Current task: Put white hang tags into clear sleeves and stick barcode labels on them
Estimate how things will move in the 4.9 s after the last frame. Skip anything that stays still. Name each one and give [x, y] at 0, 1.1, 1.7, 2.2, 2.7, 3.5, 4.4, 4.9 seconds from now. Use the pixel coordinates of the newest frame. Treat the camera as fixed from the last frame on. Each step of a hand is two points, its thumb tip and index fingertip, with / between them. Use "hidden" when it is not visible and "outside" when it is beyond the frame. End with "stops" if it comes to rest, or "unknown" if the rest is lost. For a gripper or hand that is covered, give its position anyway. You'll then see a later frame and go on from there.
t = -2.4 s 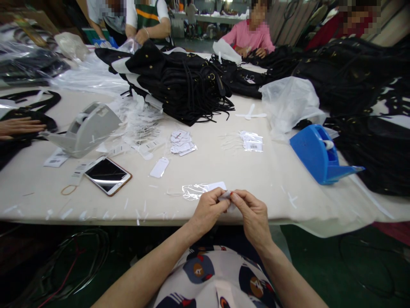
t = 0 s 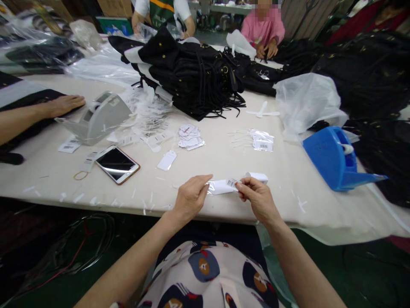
white hang tag with string: [220, 187] [217, 186] [218, 186] [219, 186] [215, 185] [218, 189] [215, 197] [216, 196]
white barcode sticker: [232, 183] [222, 187] [223, 187] [223, 188] [222, 188] [221, 188] [214, 197] [217, 197]
left hand: [209, 187]/[213, 176] [209, 196]/[215, 193] [210, 196]/[217, 190] [209, 197]/[218, 189] [211, 198]/[219, 190] [208, 188]/[206, 183] [220, 193]/[219, 187] [229, 191]/[227, 184]
right hand: [237, 184]/[239, 186] [225, 184]/[228, 187] [225, 184]/[228, 187] [228, 184]/[230, 180] [217, 201]/[220, 185] [226, 187]/[229, 182] [227, 188]/[227, 183] [225, 195]/[228, 184]

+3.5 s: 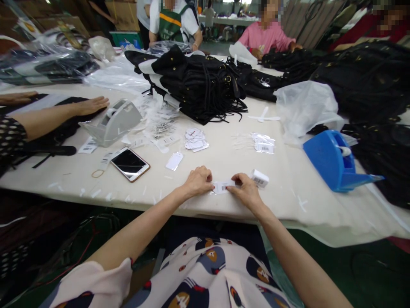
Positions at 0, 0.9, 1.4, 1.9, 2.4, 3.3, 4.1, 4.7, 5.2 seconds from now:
white hang tag with string: [222, 187] [220, 194] [221, 193] [235, 182] [264, 142] [264, 142] [264, 142] [264, 142] hidden
white barcode sticker: [225, 187] [219, 194] [221, 194] [237, 183] [263, 143] [263, 143] hidden hidden hidden
white hang tag with string: hidden hidden hidden hidden hidden [191, 130] [236, 182] [237, 189] [234, 189]
left hand: [213, 186]/[211, 182] [224, 190]/[223, 185] [233, 188]/[230, 182] [217, 185]/[215, 191] [216, 141]/[218, 136] [192, 131]/[189, 129] [232, 190]/[231, 170] [231, 192]/[226, 199] [228, 186]/[224, 195]
right hand: [230, 186]/[233, 181] [230, 185]/[231, 181] [229, 191]/[232, 182] [245, 181]/[247, 177] [281, 145]/[281, 148] [271, 173]/[271, 172] [245, 181]/[245, 180] [240, 185]/[239, 190] [238, 185]/[237, 189]

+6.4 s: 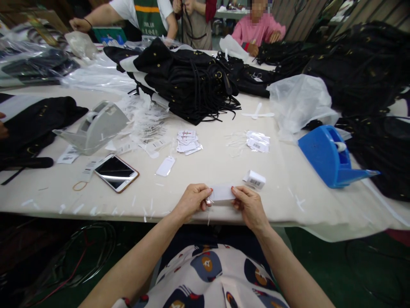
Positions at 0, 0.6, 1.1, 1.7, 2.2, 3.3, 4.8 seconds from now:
curled strip of barcode labels: [255, 180] [255, 180] [255, 180] [255, 180] [251, 181] [238, 217] [257, 174]
left hand: [213, 190]/[212, 197] [212, 190]/[209, 198] [200, 188]/[198, 196] [208, 199]/[216, 196] [215, 187]/[224, 179] [246, 207]/[246, 212] [261, 209]/[253, 211]
right hand: [233, 189]/[232, 194] [231, 190]/[235, 196] [231, 188]/[234, 194] [233, 188]/[236, 193] [258, 184]/[259, 173] [247, 207]/[240, 201] [267, 228]/[257, 187]

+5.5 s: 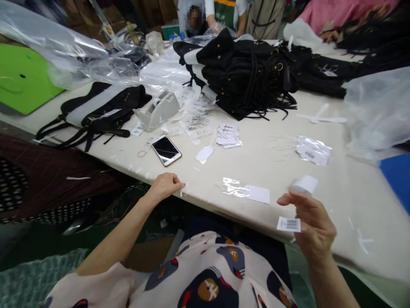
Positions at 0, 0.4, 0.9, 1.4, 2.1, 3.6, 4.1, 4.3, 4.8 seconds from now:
white barcode sticker: [289, 224] [295, 231] [291, 244] [271, 203] [274, 189] [266, 186] [259, 192] stops
left hand: [185, 184]/[178, 188] [176, 184]/[170, 187] [289, 231]/[280, 231] [264, 197]/[260, 200] [255, 188]/[251, 182] [256, 189]/[256, 183] [243, 196]/[248, 196] [241, 195]/[247, 195] [242, 196]/[253, 192]
right hand: [299, 224]/[294, 194] [308, 233]/[294, 196] [295, 232]/[265, 191] [291, 206]/[283, 199] [280, 196]/[283, 196] [277, 187]/[274, 189] [264, 189]/[265, 194] stops

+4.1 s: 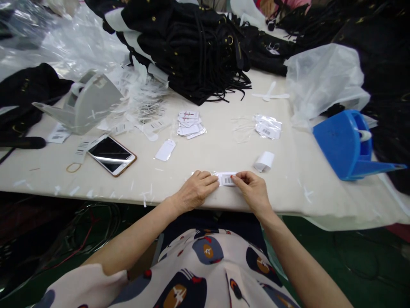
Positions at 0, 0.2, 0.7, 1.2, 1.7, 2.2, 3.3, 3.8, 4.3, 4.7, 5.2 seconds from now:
white hang tag with string: [225, 179] [223, 178] [223, 177] [224, 177] [223, 181] [226, 180] [246, 166] [271, 123] [271, 123] hidden hidden
white barcode sticker: [228, 180] [227, 179] [227, 179] [228, 180] [228, 180] [227, 180] [248, 167] hidden hidden hidden hidden
white hang tag with string: hidden hidden hidden hidden hidden hidden hidden hidden [193, 115] [220, 122] [243, 173]
left hand: [214, 188]/[219, 186] [212, 187]/[218, 185] [213, 188]/[223, 181] [212, 189]/[223, 182] [209, 177]/[216, 171] [214, 184]/[211, 177] [232, 166]/[227, 169] [204, 115]/[208, 115] [189, 113]/[193, 113] [215, 119]/[219, 118] [242, 185]/[238, 183]
right hand: [232, 176]/[235, 180] [231, 176]/[233, 180] [231, 175]/[232, 179] [231, 182]/[232, 172] [229, 192]/[226, 180] [232, 182]/[235, 173] [255, 162]/[254, 161] [290, 131]/[291, 131] [278, 159]/[274, 158] [265, 159]/[260, 155] [258, 169]/[255, 171]

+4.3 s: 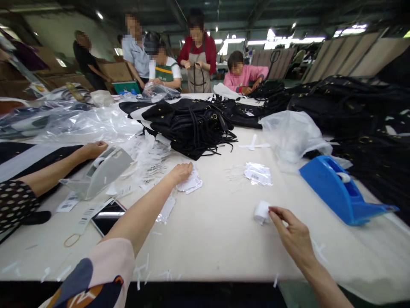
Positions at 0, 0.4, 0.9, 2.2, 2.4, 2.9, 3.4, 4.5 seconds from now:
curled strip of barcode labels: [262, 212] [262, 212] [262, 212] [262, 212] [262, 216] [307, 233] [319, 287] [309, 163]
white hang tag with string: [191, 172] [213, 182] [241, 235] [226, 233] [229, 231] [229, 231] [229, 231] hidden
left hand: [188, 171]/[191, 171] [208, 181]/[212, 179] [241, 253]/[237, 249] [204, 237]/[201, 237] [207, 238]/[212, 226] [250, 255]/[255, 245] [319, 259]/[313, 272] [323, 155]/[319, 155]
right hand: [272, 214]/[270, 211] [258, 218]/[254, 212] [253, 231]/[252, 231] [240, 230]/[239, 237] [262, 223]/[258, 212] [307, 231]/[299, 227] outside/[324, 296] [326, 157]/[323, 160]

